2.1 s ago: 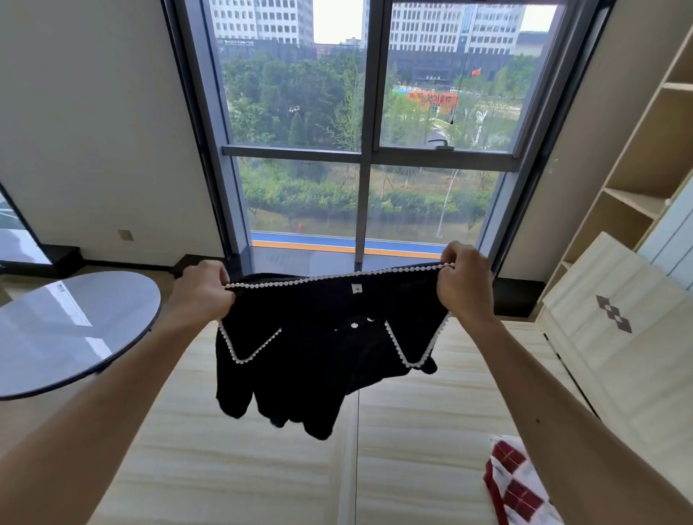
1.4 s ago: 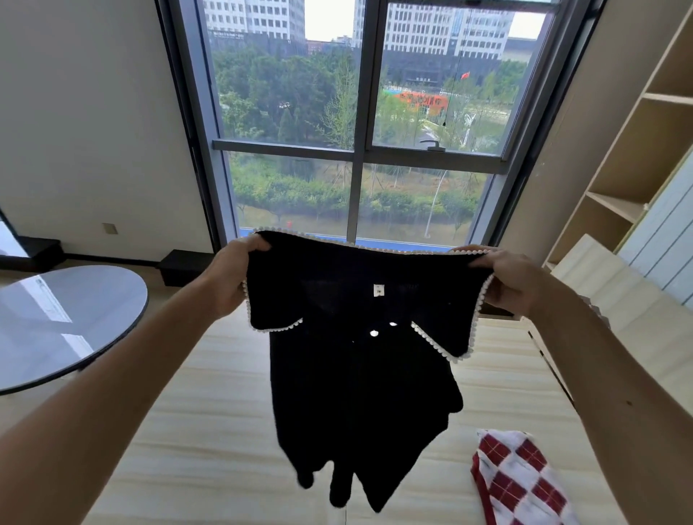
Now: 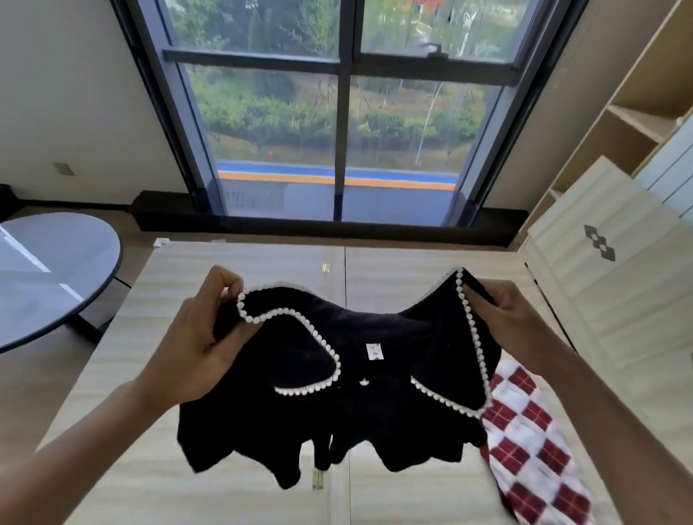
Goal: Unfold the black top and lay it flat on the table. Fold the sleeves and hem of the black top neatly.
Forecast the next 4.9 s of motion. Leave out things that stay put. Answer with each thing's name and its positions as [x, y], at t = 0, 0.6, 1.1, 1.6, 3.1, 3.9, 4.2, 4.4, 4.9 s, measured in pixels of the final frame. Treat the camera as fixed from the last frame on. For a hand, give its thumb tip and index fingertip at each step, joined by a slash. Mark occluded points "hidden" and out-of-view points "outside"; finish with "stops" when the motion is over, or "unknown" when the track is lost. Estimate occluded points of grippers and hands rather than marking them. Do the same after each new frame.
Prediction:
black collared top with white trim: [341, 390] [345, 407] [349, 407] [353, 397] [357, 412] [354, 408] [351, 407] [348, 410] [355, 417]
left hand: [258, 313]/[237, 305] [320, 342]/[314, 327] [336, 391]/[321, 365] [341, 427]/[330, 400] [352, 429]/[349, 416] [380, 415]/[371, 390] [380, 415]/[370, 391] [380, 414]/[370, 392] [393, 349]/[391, 345]
right hand: [455, 284]/[463, 316] [380, 332]/[387, 324] [364, 395]/[379, 372] [358, 438]/[367, 414] [417, 400]/[429, 403] [423, 349]/[425, 350] [380, 365]/[383, 353] [390, 388]/[396, 373] [397, 390]/[396, 388]

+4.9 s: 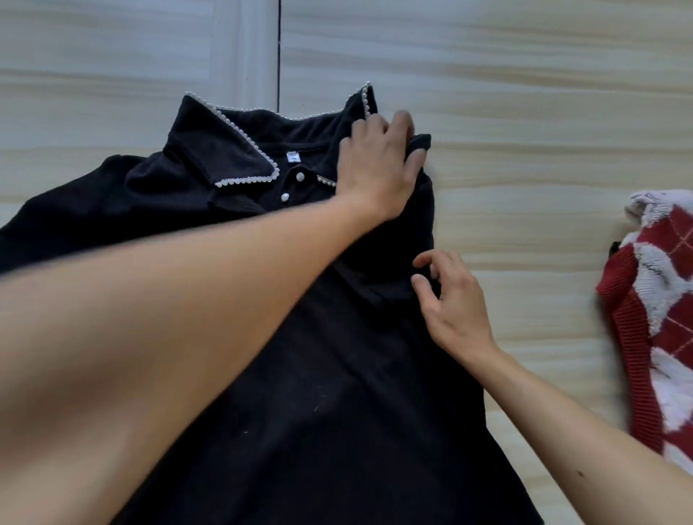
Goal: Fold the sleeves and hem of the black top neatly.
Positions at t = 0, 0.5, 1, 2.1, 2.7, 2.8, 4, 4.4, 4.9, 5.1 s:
black collared top with white trim: [292, 346] [290, 342] [290, 342] [301, 345] [325, 322] [324, 324] [301, 357] [303, 357] [285, 361] [258, 383]
left hand: [414, 157]/[406, 146] [402, 212]/[412, 173] [125, 246]/[96, 199] [187, 328]/[195, 294] [230, 196]/[174, 137] [233, 203]/[195, 160] [240, 480]/[247, 414] [284, 433]/[279, 376] [340, 435]/[307, 351] [300, 452]/[259, 385]
right hand: [417, 274]/[413, 268] [395, 253]/[405, 210] [167, 252]/[172, 198] [217, 198]/[205, 225] [368, 213]/[379, 116] [366, 214]/[377, 132] [360, 411]/[382, 341] [447, 458]/[429, 424] [393, 386]/[425, 355] [336, 381]/[355, 308]

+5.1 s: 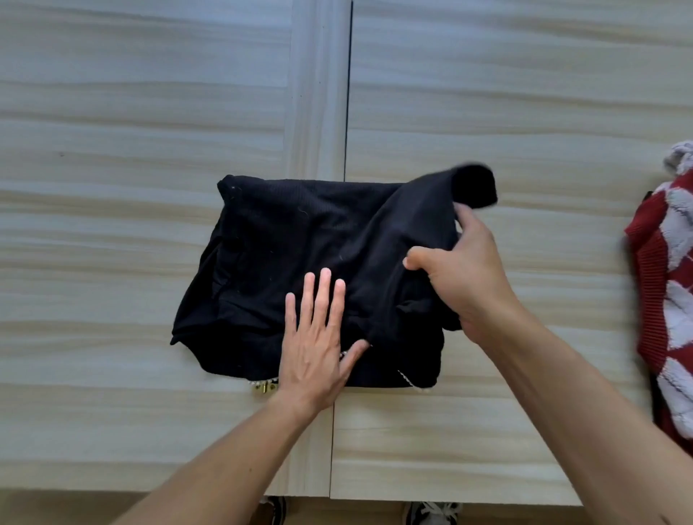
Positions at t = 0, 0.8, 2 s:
black collared top with white trim: [330, 279] [268, 293] outside
left hand: [360, 333]/[330, 281] [312, 228]/[322, 196] outside
right hand: [406, 258]/[423, 208] [289, 322]/[311, 276] outside

